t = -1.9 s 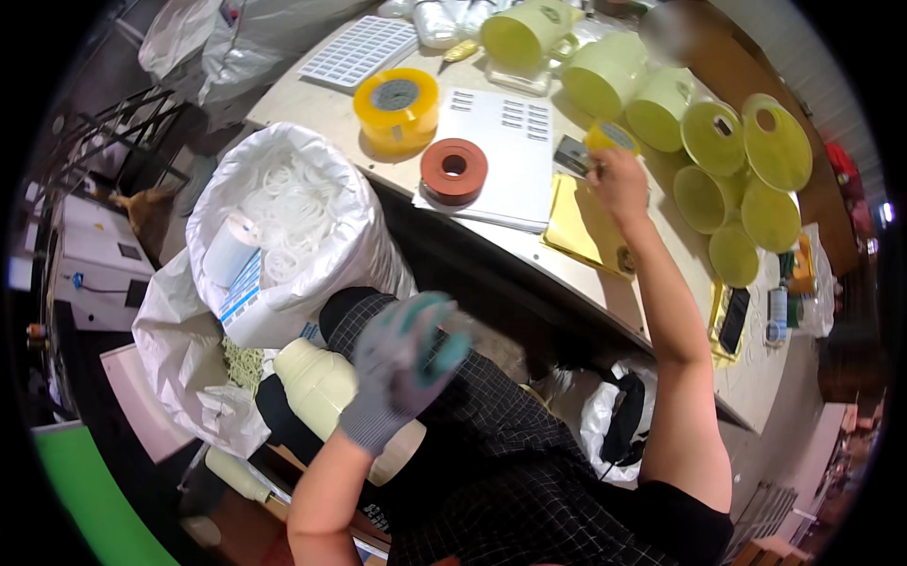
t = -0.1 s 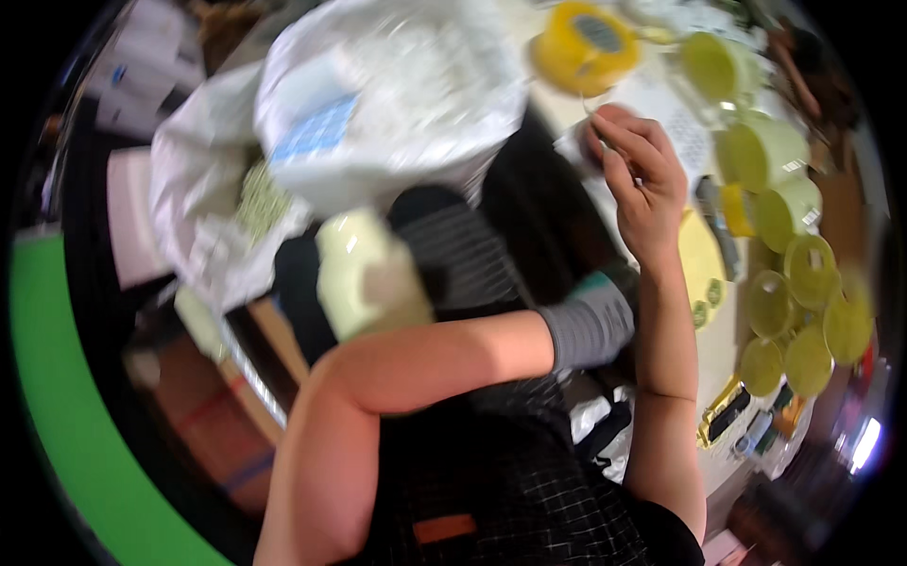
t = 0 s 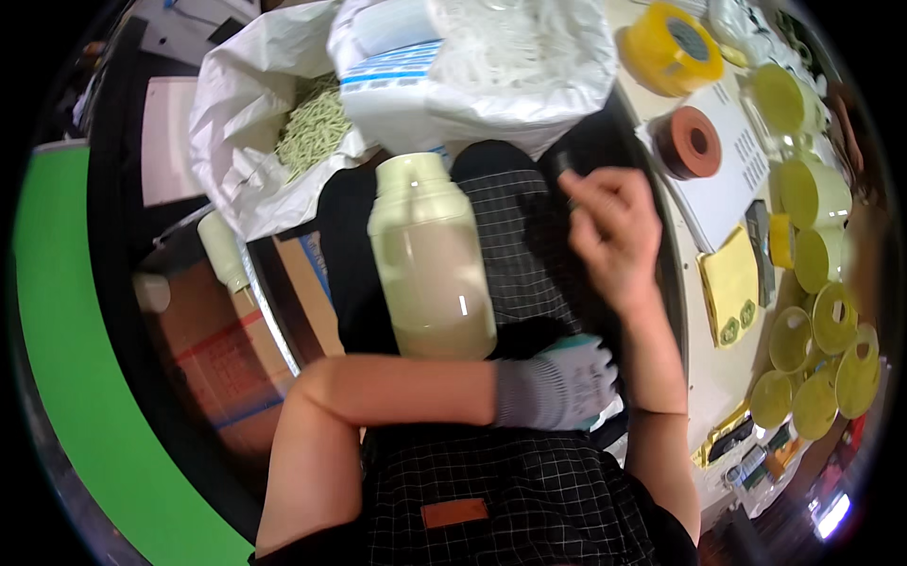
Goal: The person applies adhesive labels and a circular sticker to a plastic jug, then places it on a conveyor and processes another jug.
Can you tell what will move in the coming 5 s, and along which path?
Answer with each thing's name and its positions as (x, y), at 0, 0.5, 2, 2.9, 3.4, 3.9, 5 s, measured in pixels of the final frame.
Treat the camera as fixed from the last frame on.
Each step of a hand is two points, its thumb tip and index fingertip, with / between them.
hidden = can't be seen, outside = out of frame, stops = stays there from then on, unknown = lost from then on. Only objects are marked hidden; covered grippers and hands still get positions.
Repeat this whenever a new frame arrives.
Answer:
pale green plastic jug: (429, 262) (419, 264) (412, 278) (427, 260) (427, 260) (427, 260) (469, 261)
small knife with wrapped handle: (572, 184) (465, 276) (606, 308) (727, 320) (770, 323) (537, 289) (489, 263)
small black text label: (563, 160) (431, 269) hidden hidden hidden hidden hidden
round green flower sticker: (730, 331) (730, 331) (730, 331) (716, 314) (779, 300) (508, 256) (411, 294)
left hand: (594, 399)/(595, 381) (452, 331)/(436, 317) (372, 185)/(368, 165) (686, 337)/(717, 308) (692, 342)/(722, 307) (446, 345)/(448, 326) (400, 290)/(398, 289)
right hand: (581, 209)/(569, 175) (471, 291)/(432, 269) (595, 321)/(611, 298) (722, 326)/(732, 317) (767, 336)/(774, 319) (537, 305)/(525, 276) (456, 272)/(474, 232)

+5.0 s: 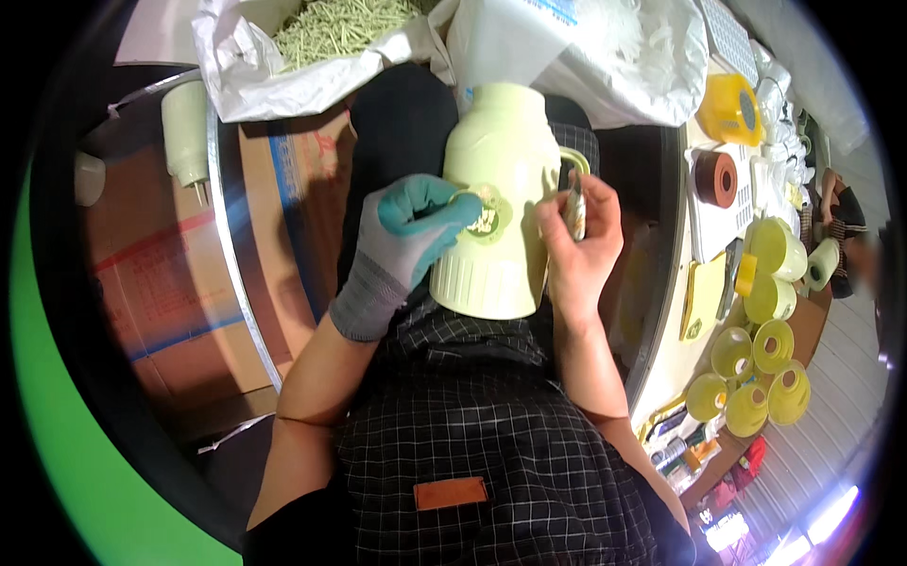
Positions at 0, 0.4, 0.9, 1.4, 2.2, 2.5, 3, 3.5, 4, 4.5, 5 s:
pale green plastic jug: (497, 201) (488, 200) (476, 187) (507, 191) (836, 252) stops
pale green plastic jug: (186, 132) (186, 132) (186, 132) (186, 132) (186, 132) (186, 132) (186, 132) (180, 144) (182, 143) (162, 109) (396, 184)
small knife with wrapped handle: (575, 209) (569, 210) (530, 210) (520, 244) (754, 215) hidden hidden hidden (735, 247) stops
round green flower sticker: (483, 214) (508, 210) (530, 199) (575, 225) hidden hidden hidden hidden hidden hidden hidden
thin green plastic sprue: (200, 192) (200, 192) (200, 192) (200, 192) (200, 192) (200, 192) (200, 192) hidden hidden hidden (357, 191)
left hand: (474, 205)/(462, 204) (488, 208)/(469, 208) (485, 206)/(454, 206) (447, 206)/(433, 174) (451, 203)/(458, 181) (396, 162)/(373, 102) (465, 260)/(442, 195) (202, 177)/(173, 185) (232, 141)/(205, 139) (206, 147)/(169, 136) (327, 199)/(288, 130)
right hand: (536, 206)/(568, 176) (541, 207)/(562, 182) (500, 209)/(535, 179) (521, 280)/(536, 239) (749, 206)/(766, 221) (781, 222)/(801, 198) (481, 208)/(452, 196) (443, 228)/(442, 217) (422, 223)/(424, 218) (409, 213)/(414, 188) (378, 245)/(425, 138)

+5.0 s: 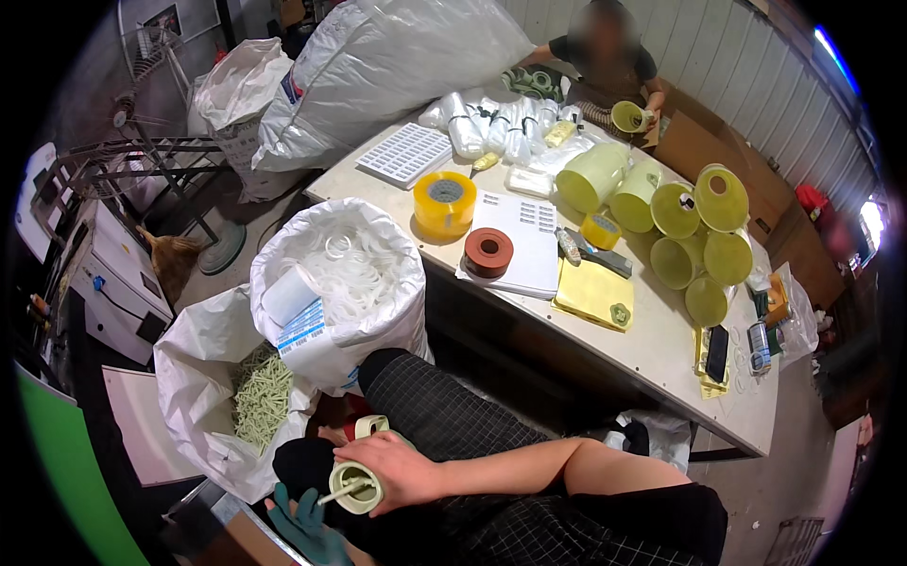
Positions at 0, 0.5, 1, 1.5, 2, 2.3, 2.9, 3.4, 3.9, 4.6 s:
pale green plastic jug: (360, 474) (373, 456) (272, 444) (283, 445) (400, 451) (399, 441) (373, 442) (386, 446) (382, 448) (414, 461)
thin green plastic sprue: (340, 492) (323, 479) (304, 464) hidden hidden hidden hidden hidden hidden hidden
translucent white plastic ring: hidden hidden hidden hidden (346, 282) (379, 305) hidden hidden hidden (433, 475)
left hand: (330, 505)/(287, 485) (409, 485)/(391, 471) (315, 458)/(261, 466) (342, 452)/(261, 449) (454, 466)/(389, 439) (441, 458)/(377, 441) (402, 465)/(379, 455) (392, 457)/(377, 441) (379, 458)/(367, 445) (331, 412)/(330, 394)
right hand: (377, 509)/(339, 448) (389, 483)/(366, 443) (302, 456)/(267, 429) (331, 446)/(270, 416) (343, 286)/(345, 277) (365, 332)/(364, 325) (411, 473)/(395, 453) (408, 470)/(407, 448) (417, 487)/(410, 466) (395, 385)/(389, 363)

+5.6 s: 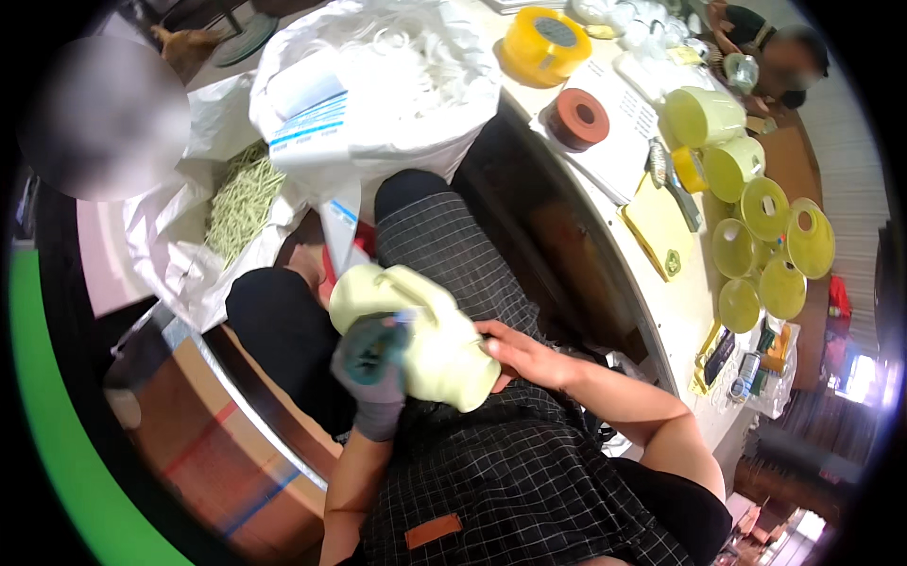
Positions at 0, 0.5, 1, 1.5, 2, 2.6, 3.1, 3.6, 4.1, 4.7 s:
pale green plastic jug: (418, 337) (379, 312) (384, 318) (423, 329) (391, 324) (384, 300) (384, 300) (384, 300) (384, 300) (388, 315)
small knife with wrapped handle: (658, 163) (658, 163) (658, 163) (658, 163) (658, 163) (607, 101) (605, 99) (602, 93) (639, 79) (440, 291)
blue and white barcode label: (404, 317) (306, 325) (316, 325) hidden hidden hidden hidden hidden hidden hidden
small black text label: hidden hidden hidden hidden hidden (587, 89) (587, 89) (586, 84) (632, 63) (402, 288)
left hand: (401, 331)/(389, 322) (288, 345)/(285, 335) (305, 340)/(296, 335) (366, 378)/(362, 354) (391, 319)/(366, 277) (599, 237)/(608, 188) (602, 242)/(605, 194) (601, 244)/(606, 194) (604, 240)/(607, 191) (427, 363)/(411, 342)
right hand: (481, 342)/(467, 327) (455, 386)/(459, 289) (456, 385)/(453, 301) (448, 327)/(436, 233) (597, 165)/(610, 151) (604, 111)/(604, 96) (596, 101)/(596, 93) (595, 96)/(594, 89) (636, 82)/(627, 65) (443, 303)/(405, 286)

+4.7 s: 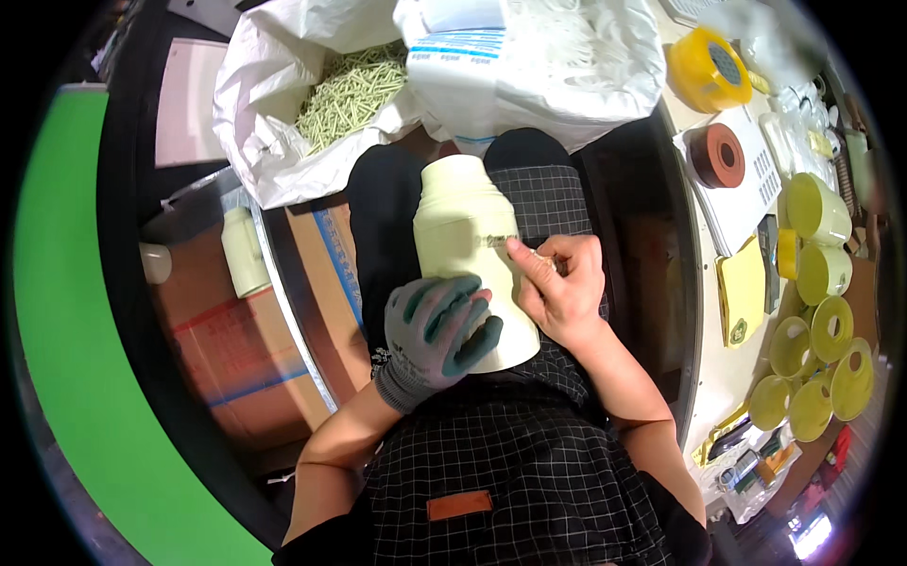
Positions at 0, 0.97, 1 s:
small black text label: (497, 241) (485, 259) (485, 259)
left hand: (495, 325)/(492, 299) (475, 322)/(471, 288) (478, 323)/(472, 288)
right hand: (532, 272)/(508, 242) (565, 266)/(540, 227) (562, 268)/(539, 228)

